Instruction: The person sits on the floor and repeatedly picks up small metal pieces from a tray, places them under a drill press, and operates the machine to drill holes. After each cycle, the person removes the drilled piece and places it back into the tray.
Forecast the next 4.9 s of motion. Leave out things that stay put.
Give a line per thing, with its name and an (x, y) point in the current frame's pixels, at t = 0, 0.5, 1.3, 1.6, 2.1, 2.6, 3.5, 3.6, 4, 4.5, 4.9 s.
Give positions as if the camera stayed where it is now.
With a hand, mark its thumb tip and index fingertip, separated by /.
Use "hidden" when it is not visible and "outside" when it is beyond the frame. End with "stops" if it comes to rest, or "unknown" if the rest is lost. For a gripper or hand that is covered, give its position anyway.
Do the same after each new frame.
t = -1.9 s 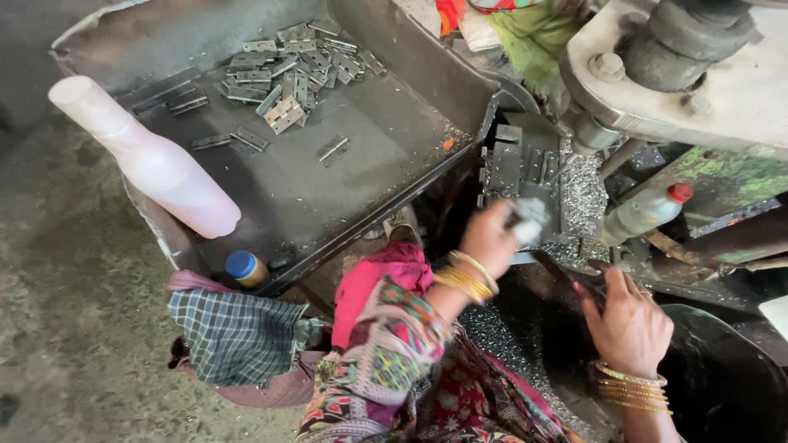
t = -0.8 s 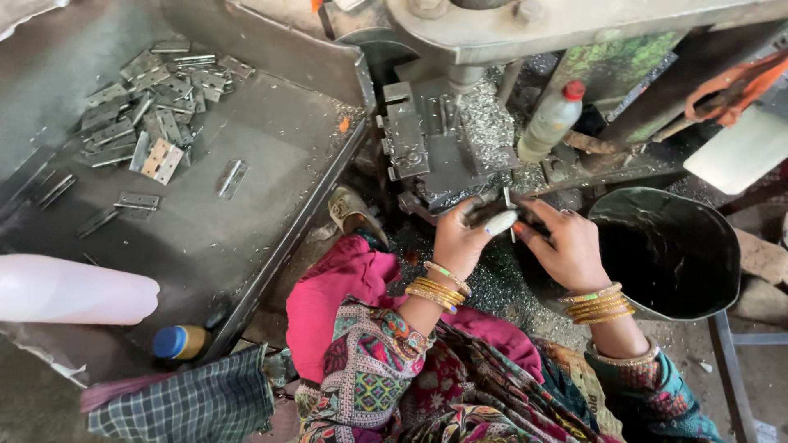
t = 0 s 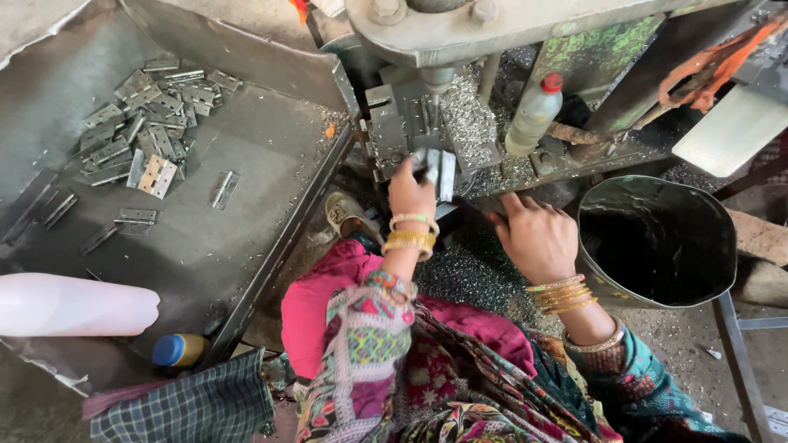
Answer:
bent metal drill press lever: (478, 212) (477, 216) (475, 239) (475, 234) (477, 229) (477, 233) (474, 237) (478, 233) (473, 216) stops
small steel hinge: (440, 175) (431, 148) (421, 135) (424, 135) (424, 125) (424, 121) (422, 112) (425, 107) (424, 132) (424, 166) (431, 147)
left hand: (431, 174)/(423, 155) (439, 171)/(420, 163) (423, 155)/(411, 139) (416, 153)/(413, 142) (414, 149)/(408, 133) (414, 148)/(412, 130) (414, 139)/(411, 123) (414, 139)/(411, 121) (438, 165)/(415, 144) (436, 185)/(421, 165) (436, 151)/(432, 140)
right hand: (494, 218)/(509, 206) (491, 238)/(508, 228) (494, 267)/(502, 256) (497, 262)/(507, 245) (497, 256)/(507, 238) (496, 261)/(508, 251) (491, 263)/(503, 256) (491, 263)/(503, 257) (487, 236)/(508, 229) stops

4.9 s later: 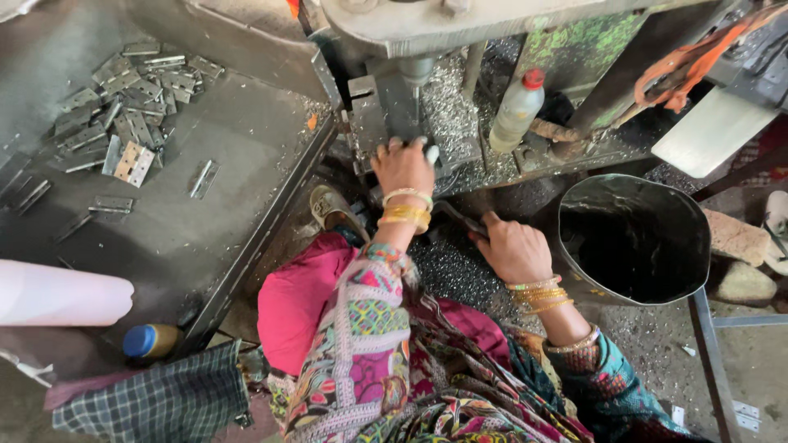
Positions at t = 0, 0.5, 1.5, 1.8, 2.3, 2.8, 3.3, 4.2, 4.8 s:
bent metal drill press lever: (461, 218) (461, 223) (464, 236) (465, 234) (465, 227) (465, 233) (452, 215) (453, 208) (464, 200)
small steel hinge: (416, 145) (411, 139) (410, 133) (411, 121) (412, 110) (411, 103) hidden hidden hidden
bunch of steel hinges: (130, 162) (130, 162) (130, 162) (130, 162) (130, 162) (130, 162) (130, 162) (130, 162) (146, 172)
left hand: (421, 149)/(417, 138) (426, 157)/(404, 136) (410, 156)/(401, 143) (404, 144)/(399, 133) (401, 138)/(400, 124) (402, 136)/(400, 116) (269, 180)/(257, 168) (189, 170)/(143, 167) (180, 179)/(167, 163)
right hand: (474, 237)/(491, 225) (475, 245)/(492, 234) (477, 263)/(492, 259) (481, 261)/(491, 251) (483, 257)/(496, 238) (483, 264)/(493, 254) (477, 223)/(496, 214) (496, 204)/(500, 208) (511, 197)/(513, 195)

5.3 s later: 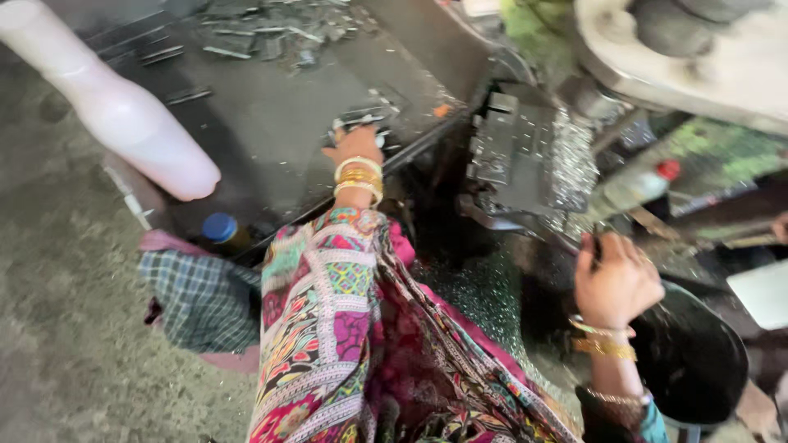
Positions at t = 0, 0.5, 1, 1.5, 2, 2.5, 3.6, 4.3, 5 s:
bent metal drill press lever: (557, 236) (572, 242) (573, 253) (542, 270) (546, 273) (541, 273) (538, 271) (557, 252) (569, 250)
bunch of steel hinges: (361, 122) (382, 149) stops
small steel hinge: hidden (513, 159) (543, 172) (542, 158) (547, 157) (544, 150) (544, 142) (541, 164) (538, 183)
left hand: (372, 145)/(373, 129) (518, 166)/(506, 149) (551, 202)/(535, 188) (538, 178)/(531, 169) (545, 178)/(532, 162) (544, 174)/(532, 162) (532, 167)/(532, 152) (550, 194)/(533, 166) (542, 205)/(534, 182)
right hand: (589, 238)/(599, 253) (601, 246)/(611, 255) (589, 274)/(606, 274) (550, 302)/(564, 302) (552, 305)/(566, 299) (550, 300)/(564, 298) (542, 304)/(552, 300) (570, 277)/(590, 268) (574, 265)/(595, 263)

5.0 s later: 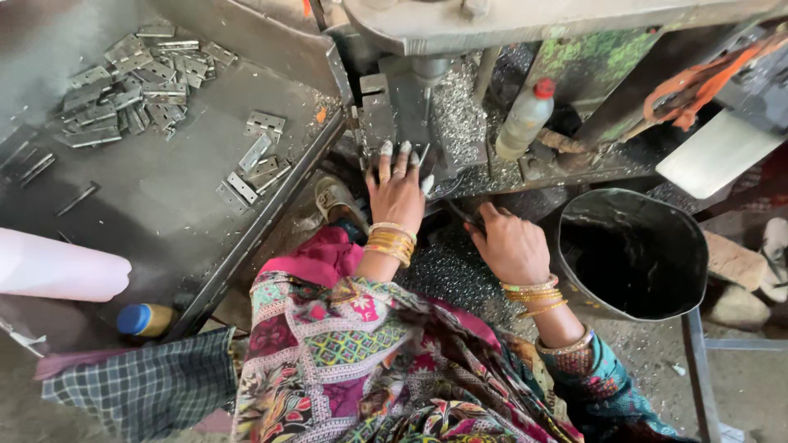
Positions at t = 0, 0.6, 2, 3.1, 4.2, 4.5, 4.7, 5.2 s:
bent metal drill press lever: (459, 213) (461, 223) (465, 234) (462, 227) stops
small steel hinge: (419, 156) (416, 133) (418, 112) (386, 113) hidden hidden hidden hidden
small steel hinge: (255, 153) (255, 153) (255, 153) (255, 153) (246, 146) (247, 149) (256, 147) (416, 148)
left hand: (429, 176)/(415, 156) (425, 151)/(410, 131) (412, 144)/(409, 131) (404, 139)/(403, 121) (254, 163)/(244, 152) (266, 157)/(257, 149) (267, 158)/(263, 144) (426, 174)/(420, 154)
right hand: (467, 227)/(487, 217) (472, 250)/(490, 238) (473, 264)/(483, 256) (473, 252)/(488, 232) (471, 248)/(486, 226) stops

